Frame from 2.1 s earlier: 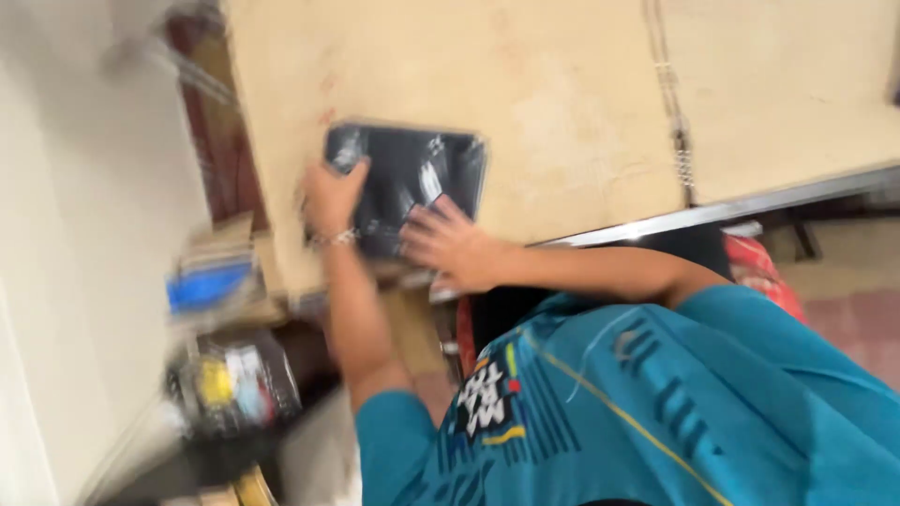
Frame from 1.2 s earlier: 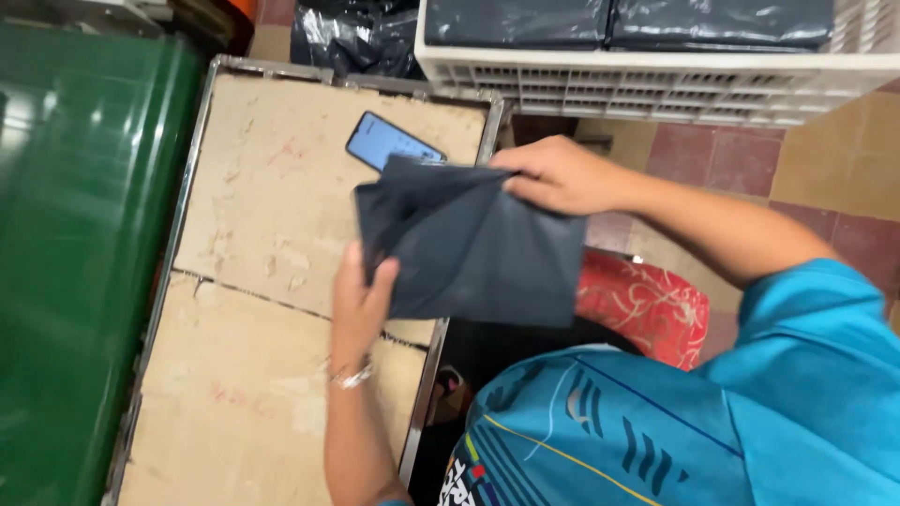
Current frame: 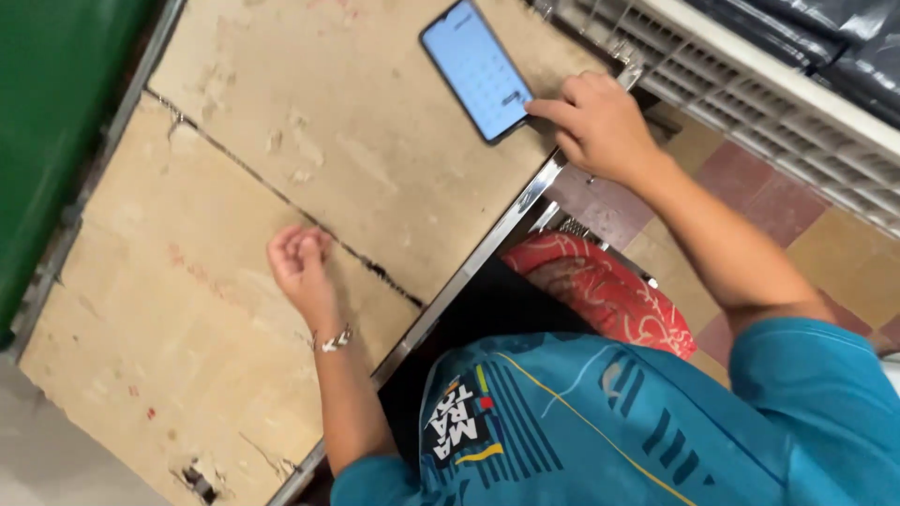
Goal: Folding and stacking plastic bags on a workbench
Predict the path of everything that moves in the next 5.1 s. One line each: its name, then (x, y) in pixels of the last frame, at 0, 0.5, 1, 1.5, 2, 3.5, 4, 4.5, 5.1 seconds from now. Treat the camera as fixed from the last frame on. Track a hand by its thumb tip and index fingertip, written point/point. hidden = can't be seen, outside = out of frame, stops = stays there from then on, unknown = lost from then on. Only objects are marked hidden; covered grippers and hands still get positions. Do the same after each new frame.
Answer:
dark grey plastic bag: hidden hidden outside outside (78, 501) (164, 383) (182, 408) (188, 352) (212, 412)
dark grey plastic bag: hidden hidden hidden (249, 10) (335, 185) (386, 252) stops
left hand: (311, 239)/(300, 230) (258, 358)/(252, 358) (81, 309)/(106, 281) (53, 347)/(70, 312) outside (214, 467)/(217, 490) (245, 480)/(249, 492) (239, 350)/(186, 343) (118, 466)/(147, 414)
right hand: (573, 118)/(536, 100) (527, 141)/(501, 125) (228, 141)/(228, 123) (194, 90)/(199, 91) (356, 371)/(340, 345) (276, 312)/(275, 269) (309, 319)/(279, 287) (143, 245)/(99, 219) (211, 338)/(202, 353)

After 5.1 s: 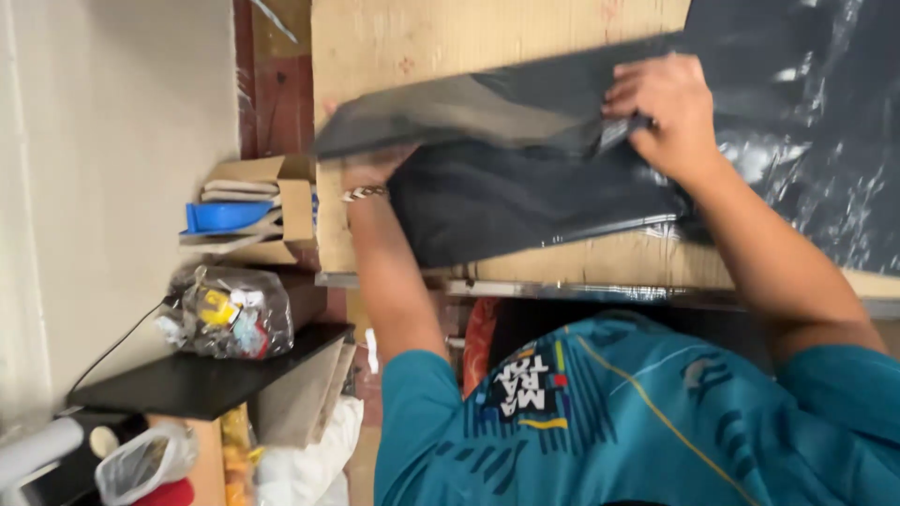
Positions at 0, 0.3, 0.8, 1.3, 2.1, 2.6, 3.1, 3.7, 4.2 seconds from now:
dark grey plastic bag: (513, 162) (500, 169) (533, 173) (541, 189) (444, 185) (435, 173) stops
dark grey plastic bag: (802, 126) (802, 126) (802, 126) (802, 126) (802, 126) outside outside outside (823, 162)
left hand: (331, 101)/(403, 91) (355, 143)/(361, 131) (450, 271)/(447, 273) (442, 159)/(477, 182) (411, 182)/(390, 169) (710, 226)/(768, 158) (733, 150)/(761, 154) (706, 372)/(775, 382) outside
right hand: (631, 110)/(610, 113) (650, 199)/(617, 186) (512, 287)/(490, 232) (591, 255)/(586, 269) outside unknown

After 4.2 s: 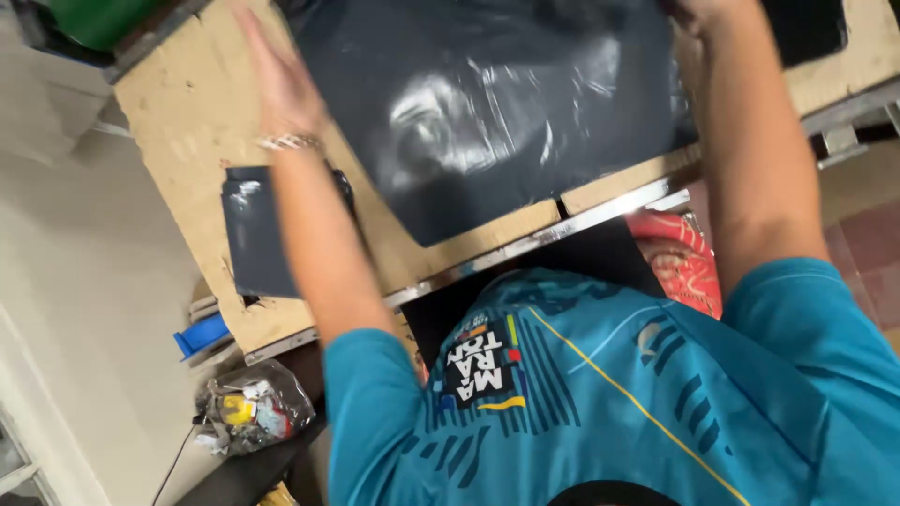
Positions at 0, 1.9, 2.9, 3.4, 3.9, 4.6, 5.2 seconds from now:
dark grey plastic bag: (267, 236) (267, 236) (267, 236) (267, 236) (267, 236) (283, 228) (297, 220)
dark grey plastic bag: (499, 98) (521, 68) (501, 102) (554, 124) (591, 77) (289, 233) (295, 218)
left hand: (255, 25)/(311, 9) (346, 18)/(423, 4) (455, 231)/(443, 188) (487, 73)/(508, 109) (504, 52)/(489, 45) (206, 233)/(167, 227) (249, 211)/(227, 213)

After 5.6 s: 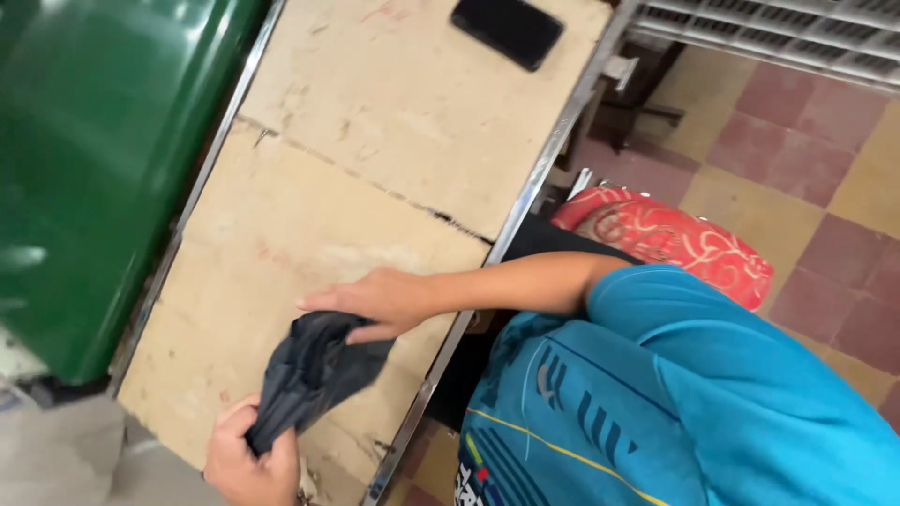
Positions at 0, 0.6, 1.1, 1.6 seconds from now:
dark grey plastic bag: (321, 371) outside outside outside
dark grey plastic bag: (321, 368) outside outside outside
left hand: (273, 405)/(258, 410) outside outside outside
right hand: (347, 342)/(307, 305) (804, 24)/outside outside outside

